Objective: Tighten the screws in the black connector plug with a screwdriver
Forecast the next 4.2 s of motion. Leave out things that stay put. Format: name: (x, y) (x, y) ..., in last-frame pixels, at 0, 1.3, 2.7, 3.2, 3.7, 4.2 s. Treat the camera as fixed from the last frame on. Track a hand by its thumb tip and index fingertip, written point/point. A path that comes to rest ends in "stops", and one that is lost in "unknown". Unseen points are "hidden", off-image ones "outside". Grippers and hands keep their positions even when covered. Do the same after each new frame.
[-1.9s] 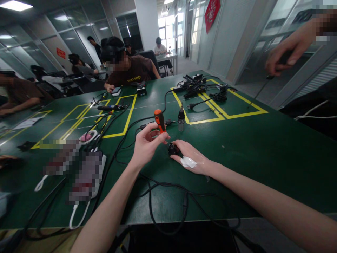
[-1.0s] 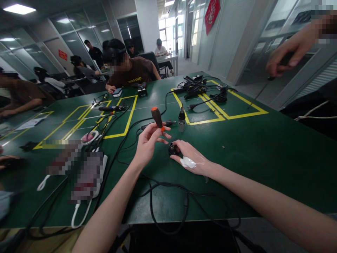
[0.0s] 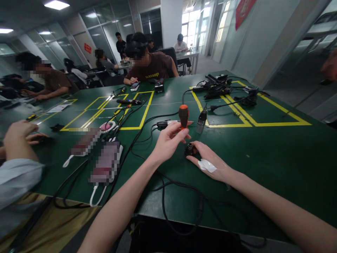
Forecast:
orange and black screwdriver: (184, 124) (183, 125) (191, 125) (162, 112) (158, 112) (155, 113)
left hand: (193, 131)/(192, 127) (193, 132)/(188, 126) (197, 144)/(198, 142) (174, 117)/(180, 118) (181, 124)/(174, 116) (170, 112)/(170, 120)

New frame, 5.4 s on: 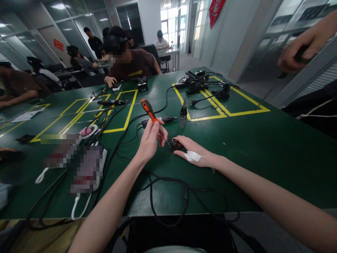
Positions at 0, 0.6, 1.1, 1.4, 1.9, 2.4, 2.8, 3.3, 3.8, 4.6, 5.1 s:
orange and black screwdriver: (153, 117) (157, 119) (159, 120) (160, 120) (158, 120) (155, 119) (154, 120) (160, 120) (163, 121) stops
left hand: (161, 119)/(162, 125) (165, 122)/(166, 127) (166, 124)/(167, 127) (166, 124)/(168, 127) (165, 123)/(166, 127) (162, 121)/(163, 128) (160, 121)/(161, 128) (168, 125)/(169, 128) (170, 125)/(172, 126) (173, 127)/(172, 126) (164, 128)/(152, 102)

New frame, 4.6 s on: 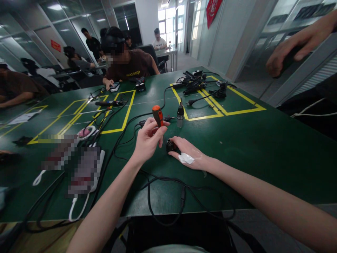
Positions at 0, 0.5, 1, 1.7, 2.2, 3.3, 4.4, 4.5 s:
left hand: (168, 127)/(169, 126) (160, 128)/(148, 103) (161, 126)/(147, 103) (160, 127)/(152, 105) (162, 129)/(154, 106) (166, 130)/(153, 107) (162, 128)/(153, 105) (161, 128)/(153, 105)

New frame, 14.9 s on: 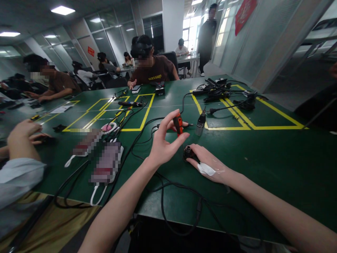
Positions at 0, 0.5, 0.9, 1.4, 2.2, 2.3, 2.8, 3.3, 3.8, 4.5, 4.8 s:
left hand: (187, 134)/(179, 110) (188, 134)/(179, 110) (184, 133)/(178, 110) (187, 134)/(178, 111) (186, 134)/(176, 110) (187, 134)/(176, 110) (187, 134)/(176, 109) (185, 133)/(173, 107) (182, 134)/(176, 109) stops

